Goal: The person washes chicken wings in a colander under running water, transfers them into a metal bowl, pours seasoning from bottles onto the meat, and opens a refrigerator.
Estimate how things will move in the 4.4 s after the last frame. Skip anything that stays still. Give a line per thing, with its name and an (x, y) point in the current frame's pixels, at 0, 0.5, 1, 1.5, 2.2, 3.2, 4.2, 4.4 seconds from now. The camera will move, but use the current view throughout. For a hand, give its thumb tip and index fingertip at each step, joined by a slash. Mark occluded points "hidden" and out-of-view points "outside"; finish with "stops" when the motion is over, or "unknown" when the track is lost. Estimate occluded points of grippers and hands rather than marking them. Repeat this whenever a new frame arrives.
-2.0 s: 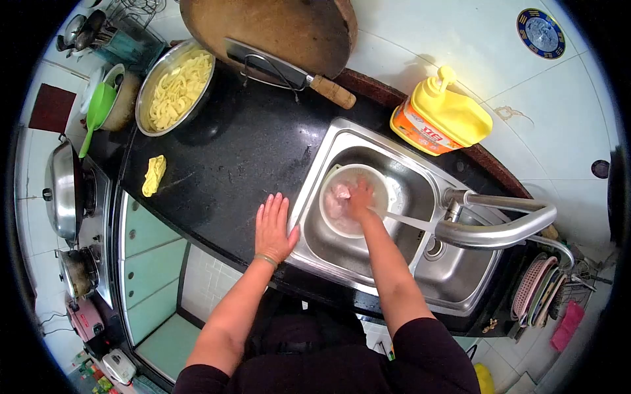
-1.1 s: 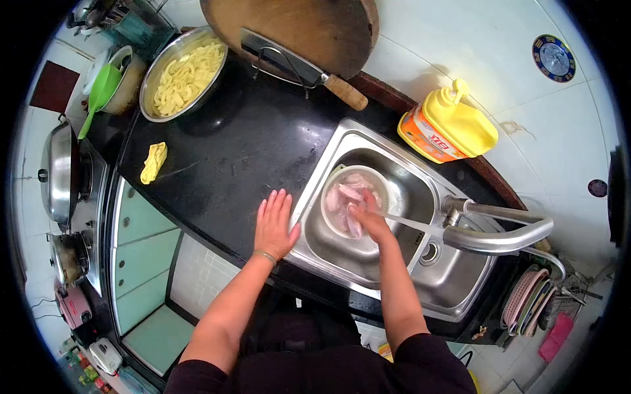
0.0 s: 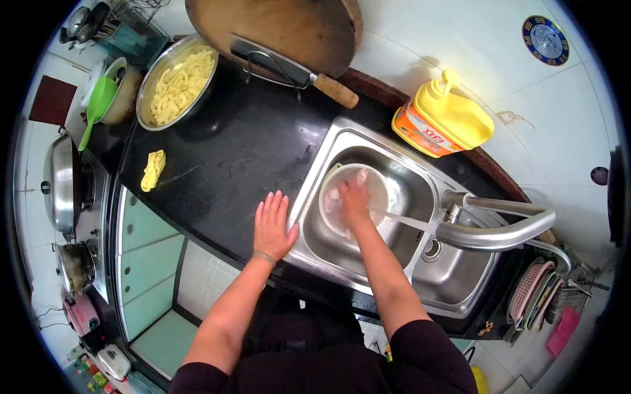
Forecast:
right hand: (339, 208)/(341, 181) (347, 214)/(356, 185) (341, 213)/(352, 184) (357, 201)/(362, 180) (352, 209)/(366, 190) (337, 204)/(340, 184) (340, 211)/(346, 180) (347, 197)/(354, 177)

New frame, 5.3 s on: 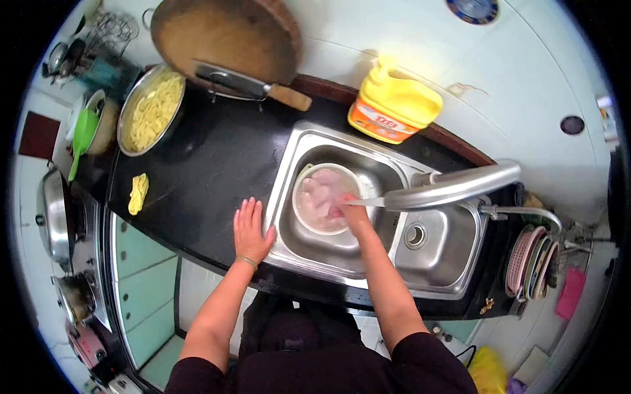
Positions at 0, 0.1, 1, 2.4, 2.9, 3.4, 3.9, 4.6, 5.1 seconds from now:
white plastic colander: (326, 199) (326, 199) (330, 198) (299, 217) (300, 241) (326, 236) (333, 217) (348, 227) (352, 218)
light green plastic basin: hidden hidden hidden (356, 212) (382, 241) (376, 231) (341, 222) (348, 233) (350, 222)
raw chicken wings: (321, 198) (325, 197) (333, 208) (302, 219) (300, 242) (327, 241) (335, 221) (342, 237) (337, 214)
left hand: (270, 228)/(257, 203) (271, 227)/(259, 203) (303, 214)/(304, 214) (276, 255)/(281, 231) (268, 273)/(278, 251) (288, 267)/(297, 244) (304, 247)/(312, 227) (321, 257)/(328, 238) (320, 252)/(327, 225)
right hand: (335, 200)/(333, 197) (334, 193)/(330, 193) (363, 196)/(369, 189) (354, 232)/(356, 226) (392, 276)/(414, 259) (355, 265)/(354, 254) (374, 274)/(365, 250) (330, 257)/(325, 245) (339, 222)/(344, 191)

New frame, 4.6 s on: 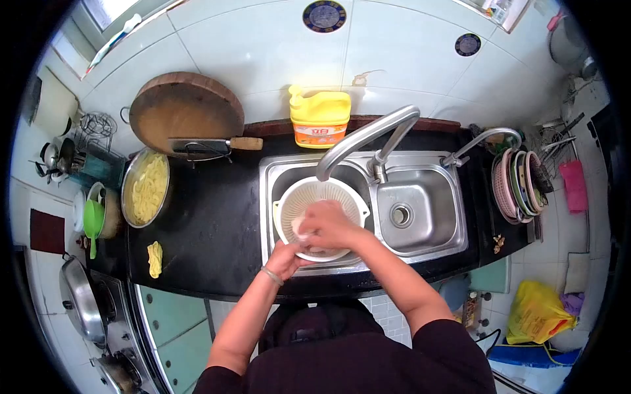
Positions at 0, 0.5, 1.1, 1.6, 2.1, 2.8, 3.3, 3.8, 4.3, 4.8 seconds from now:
white plastic colander: (320, 219) (320, 210) (321, 211) (315, 207) (311, 209) (316, 212) (314, 215) (301, 209) stops
light green plastic basin: (320, 222) (318, 212) (319, 214) (313, 209) (310, 212) (315, 214) (310, 216) (297, 212) stops
raw chicken wings: (314, 224) (306, 211) (318, 218) (311, 214) (301, 215) (309, 226) (313, 219) (298, 219) (296, 218) (302, 220)
left hand: (305, 246)/(308, 232) (303, 242)/(303, 222) (305, 244)/(305, 224) (307, 236)/(301, 219) (304, 240)/(305, 225) (304, 244)/(303, 225) (304, 242)/(300, 216) (299, 235)/(295, 214) (297, 236)/(291, 212) (298, 238)/(295, 216)
right hand: (310, 241)/(304, 235) (312, 217)/(303, 191) (292, 212)/(293, 205) (311, 203)/(326, 191) (313, 204)/(305, 193) (287, 209)/(287, 203) (308, 189)/(305, 193) (292, 188)/(285, 188) (294, 192)/(294, 190) (299, 189)/(297, 186)

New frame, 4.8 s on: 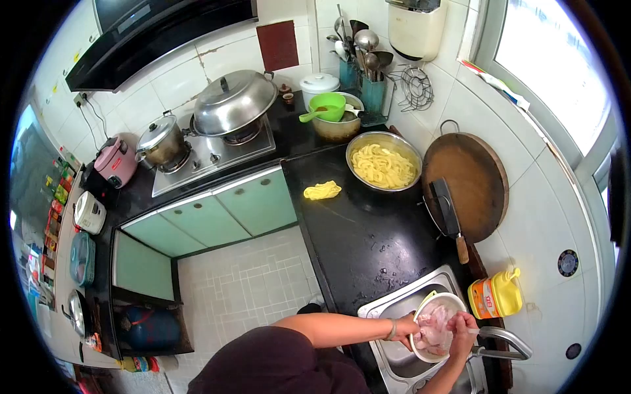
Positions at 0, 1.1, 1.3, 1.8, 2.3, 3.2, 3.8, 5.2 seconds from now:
white plastic colander: (440, 327) (442, 331) (443, 333) (454, 330) (448, 333) (448, 341) (448, 337) outside
light green plastic basin: (437, 325) (439, 330) (440, 331) (445, 328) (438, 332) (437, 338) (438, 334) outside
raw chicken wings: (436, 329) (438, 331) (438, 333) (449, 330) (443, 334) (450, 339) (451, 335) outside
left hand: (422, 332)/(432, 321) (418, 337)/(430, 324) (420, 338)/(432, 326) (419, 336)/(427, 328) (411, 338)/(419, 330) (407, 343)/(418, 333) (407, 336)/(415, 328) (408, 361)/(410, 355)
right hand: (460, 317)/(459, 314) (463, 324)/(459, 322) (466, 325)/(460, 325) (469, 333)/(465, 329) (442, 355)/(444, 352) (423, 346)/(434, 335) (432, 345)/(446, 334) outside

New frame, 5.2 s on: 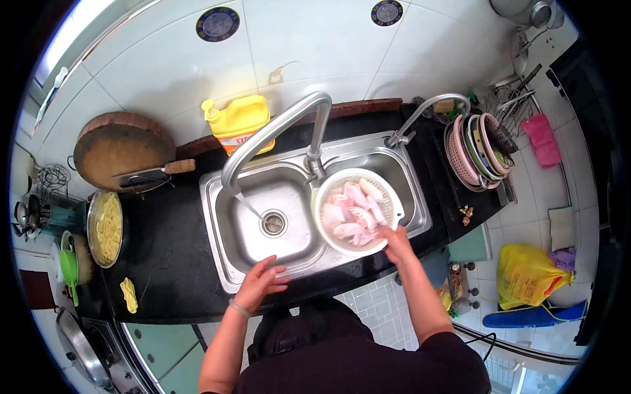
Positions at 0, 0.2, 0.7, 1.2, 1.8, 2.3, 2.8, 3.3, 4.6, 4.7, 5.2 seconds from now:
white plastic colander: (357, 212) (370, 199) (351, 197) stops
light green plastic basin: (355, 214) (367, 201) (349, 200) stops
raw chicken wings: (354, 212) (368, 199) (350, 197) stops
left hand: (273, 270)/(274, 257) (260, 281)/(261, 270) (235, 296)/(235, 290) (228, 292)/(230, 287) (219, 297)/(226, 303) (220, 319)/(226, 319) (224, 307)/(232, 309) (230, 303)/(236, 304) (256, 197)/(256, 201) (256, 199)/(255, 204) (251, 218)/(247, 216)
right hand: (378, 232)/(374, 221) (389, 214)/(387, 205) (365, 214)/(367, 209) (375, 216)/(372, 212) (302, 249)/(301, 246) (230, 193)/(227, 201) (249, 206)/(246, 213) (244, 202)/(239, 201) (316, 249)/(313, 242) stops

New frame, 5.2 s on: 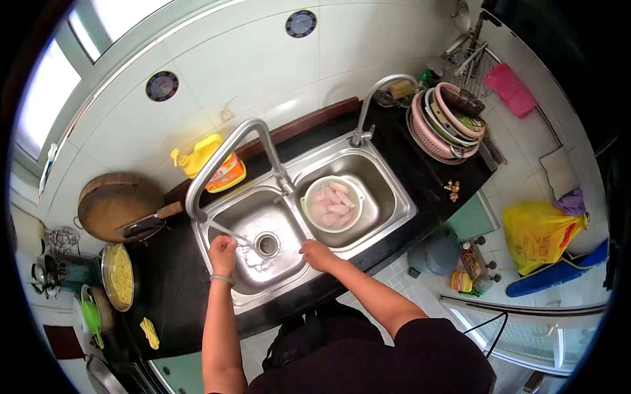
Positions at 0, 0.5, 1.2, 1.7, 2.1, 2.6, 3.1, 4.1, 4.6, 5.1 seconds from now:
stainless steel bowl: hidden hidden hidden hidden (168, 342) (201, 381) (219, 393) (180, 349) hidden hidden
larger stainless steel bowl: hidden hidden hidden hidden hidden (165, 351) (169, 344) (201, 380) (204, 392) (212, 375)
left hand: (234, 242)/(231, 241) (242, 292)/(230, 283) outside outside (210, 392)/(211, 390) (212, 392)/(209, 390) outside (184, 359)/(182, 358) (191, 367)/(193, 363) (212, 388)/(213, 373)
right hand: (304, 258)/(300, 254) (279, 284)/(274, 277) (218, 383)/(208, 377) (182, 345)/(175, 337) (182, 345)/(177, 344) (187, 366)/(178, 360) (181, 345)/(180, 342) (226, 390)/(220, 391) outside (251, 387)/(244, 386)

